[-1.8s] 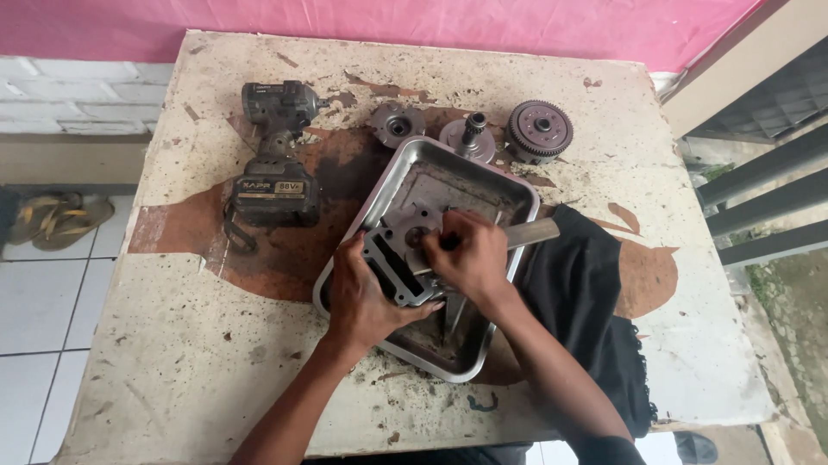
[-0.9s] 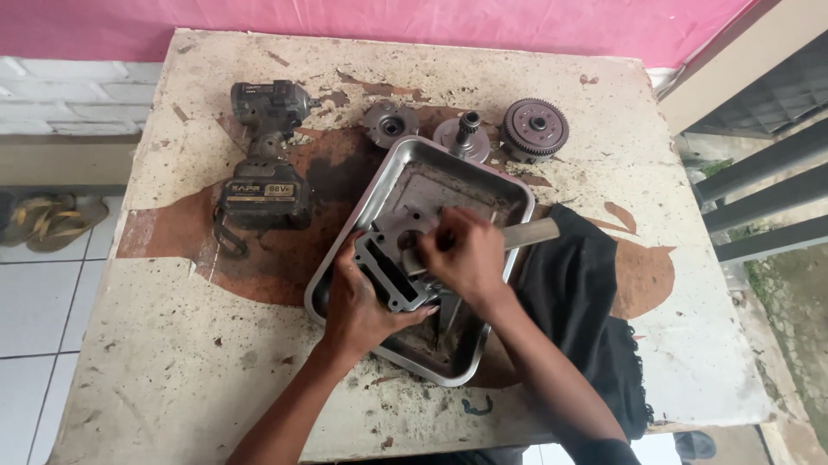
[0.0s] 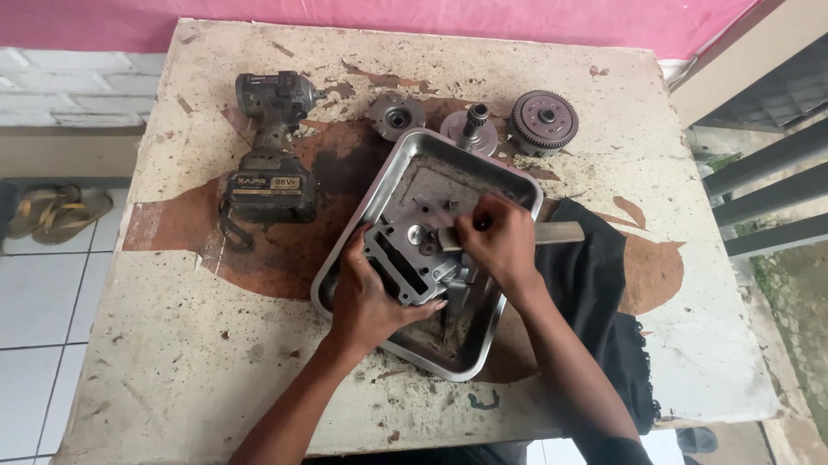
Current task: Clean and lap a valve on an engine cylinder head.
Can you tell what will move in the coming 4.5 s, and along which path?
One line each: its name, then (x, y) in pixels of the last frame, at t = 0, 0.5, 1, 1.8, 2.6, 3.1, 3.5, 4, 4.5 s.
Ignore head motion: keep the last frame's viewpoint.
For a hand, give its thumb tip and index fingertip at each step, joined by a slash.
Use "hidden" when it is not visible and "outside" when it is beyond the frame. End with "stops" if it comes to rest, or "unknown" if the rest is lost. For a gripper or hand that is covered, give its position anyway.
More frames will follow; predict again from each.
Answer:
long flat abrasive stick: (517, 235) (520, 235) (514, 238) (500, 242) (494, 236) (478, 241) (490, 240) (504, 236) (511, 234)
right hand: (464, 219)/(480, 229) (461, 221)/(477, 231) (446, 227)/(466, 235) (432, 233)/(449, 239) (422, 233)/(442, 240) (408, 242)/(427, 250) (421, 235)/(439, 240) (435, 221)/(456, 236) (447, 219)/(469, 230)

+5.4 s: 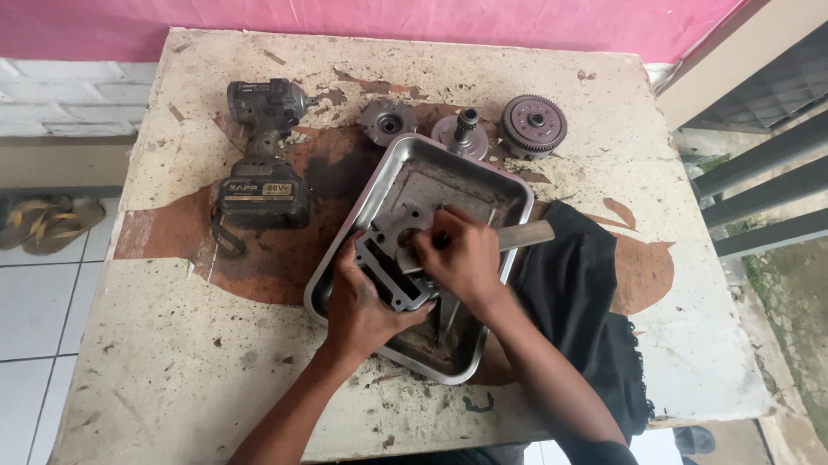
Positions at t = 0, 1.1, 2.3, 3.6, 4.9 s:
long flat abrasive stick: (488, 242) (485, 246) (503, 233) (498, 233) (475, 243)
right hand: (421, 237)/(439, 244) (421, 238)/(438, 249) (443, 223)/(464, 233) (442, 225)/(458, 235) (412, 243)/(432, 253)

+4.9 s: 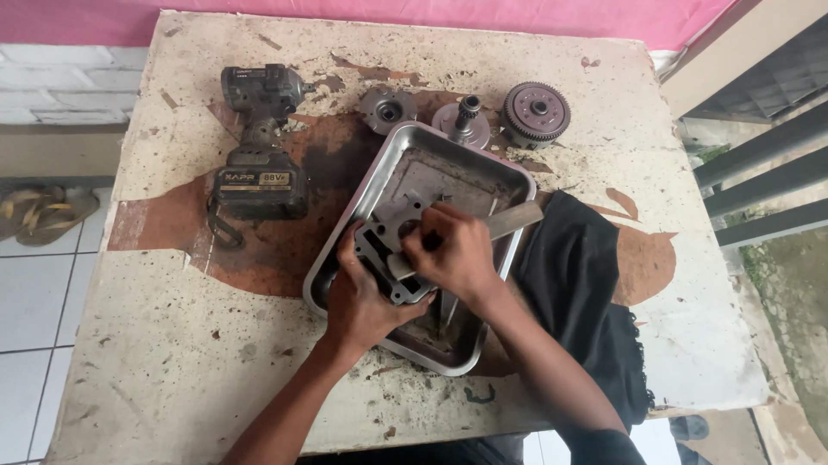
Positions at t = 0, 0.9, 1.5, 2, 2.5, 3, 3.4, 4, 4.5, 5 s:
long flat abrasive stick: (476, 234) (504, 215) (496, 221) (509, 222) (510, 217) (502, 222) (478, 235) (491, 231) (489, 233) (487, 236)
right hand: (411, 234)/(432, 244) (446, 208)/(466, 218) (433, 209)/(457, 224) (460, 205)/(475, 219) (459, 198)/(476, 213) (444, 206)/(461, 222) (416, 227)/(431, 243) (426, 218)/(444, 229) (423, 218)/(443, 230) (423, 229)/(440, 242)

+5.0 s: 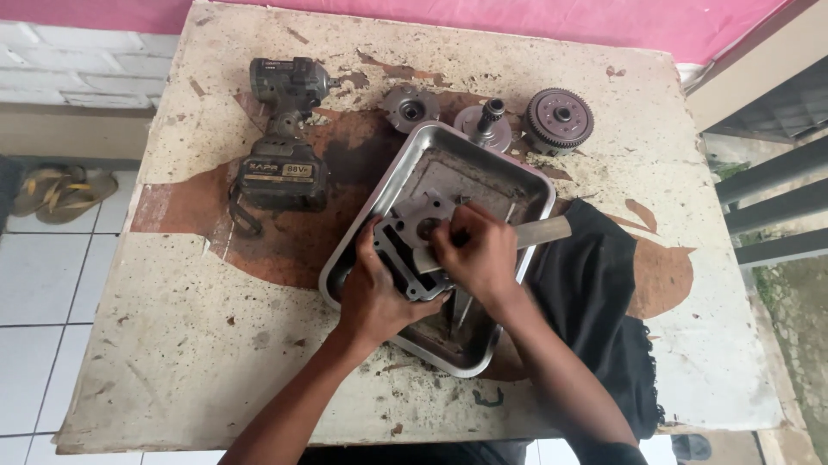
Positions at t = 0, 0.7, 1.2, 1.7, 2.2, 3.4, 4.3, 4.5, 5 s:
long flat abrasive stick: (505, 240) (530, 229) (525, 233) (519, 234) (510, 237) (533, 229) (504, 245) (535, 234) (529, 236)
right hand: (440, 229)/(457, 243) (480, 205)/(495, 222) (462, 216)/(479, 229) (457, 216)/(471, 234) (452, 220)/(465, 239) (479, 208)/(492, 225) (442, 229)/(454, 248) (482, 209)/(496, 226) (477, 212)/(491, 227)

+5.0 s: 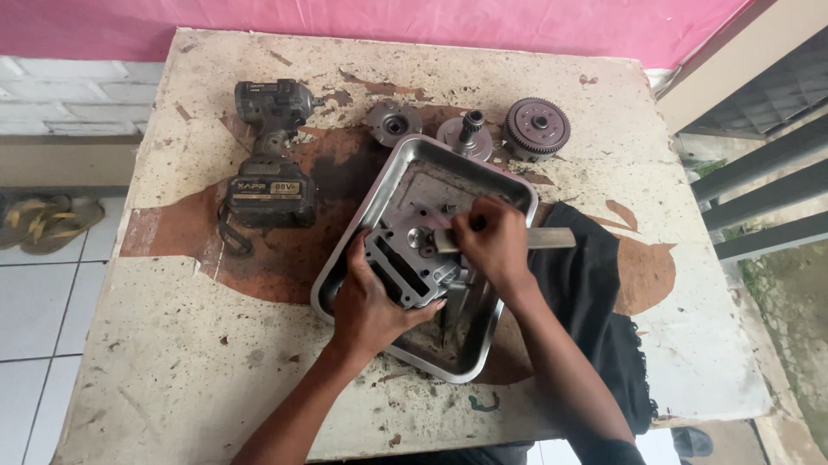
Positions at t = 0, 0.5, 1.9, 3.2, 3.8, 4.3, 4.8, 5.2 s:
long flat abrasive stick: (514, 239) (504, 245) (499, 250) (490, 236) (496, 244) (504, 255) (501, 263) (469, 272)
right hand: (462, 218)/(477, 233) (446, 229)/(463, 244) (433, 226)/(449, 250) (410, 245)/(444, 243) (423, 234)/(445, 235) (480, 273)/(466, 256) (475, 282)/(460, 268) (430, 283)/(399, 263)

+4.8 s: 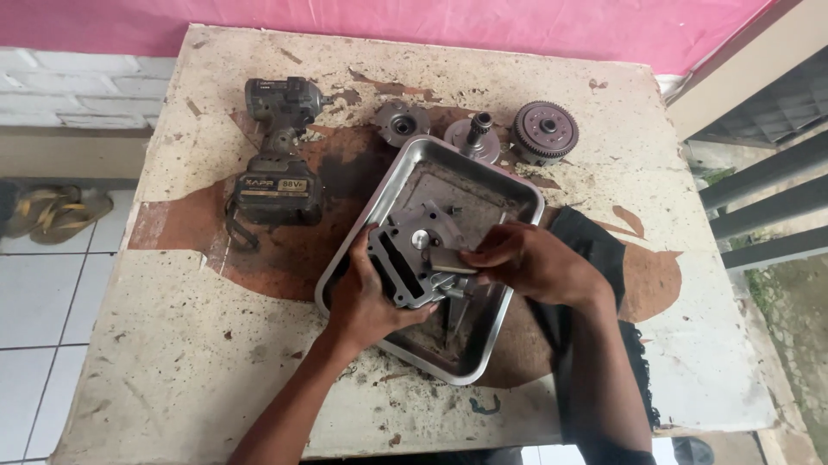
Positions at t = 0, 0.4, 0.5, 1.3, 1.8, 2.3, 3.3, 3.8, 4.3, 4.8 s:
long flat abrasive stick: (505, 266) (473, 274) (493, 271) (498, 276) (505, 272) (505, 262) (504, 272) (496, 272) (480, 268) (485, 274)
right hand: (479, 284)/(464, 269) (433, 284)/(403, 262) (459, 283)/(430, 263) (457, 282)/(425, 270) (466, 276)/(432, 268) (476, 269)/(437, 260) (473, 276)/(433, 263) (459, 278)/(426, 264) (449, 277)/(409, 264) (448, 281)/(412, 263)

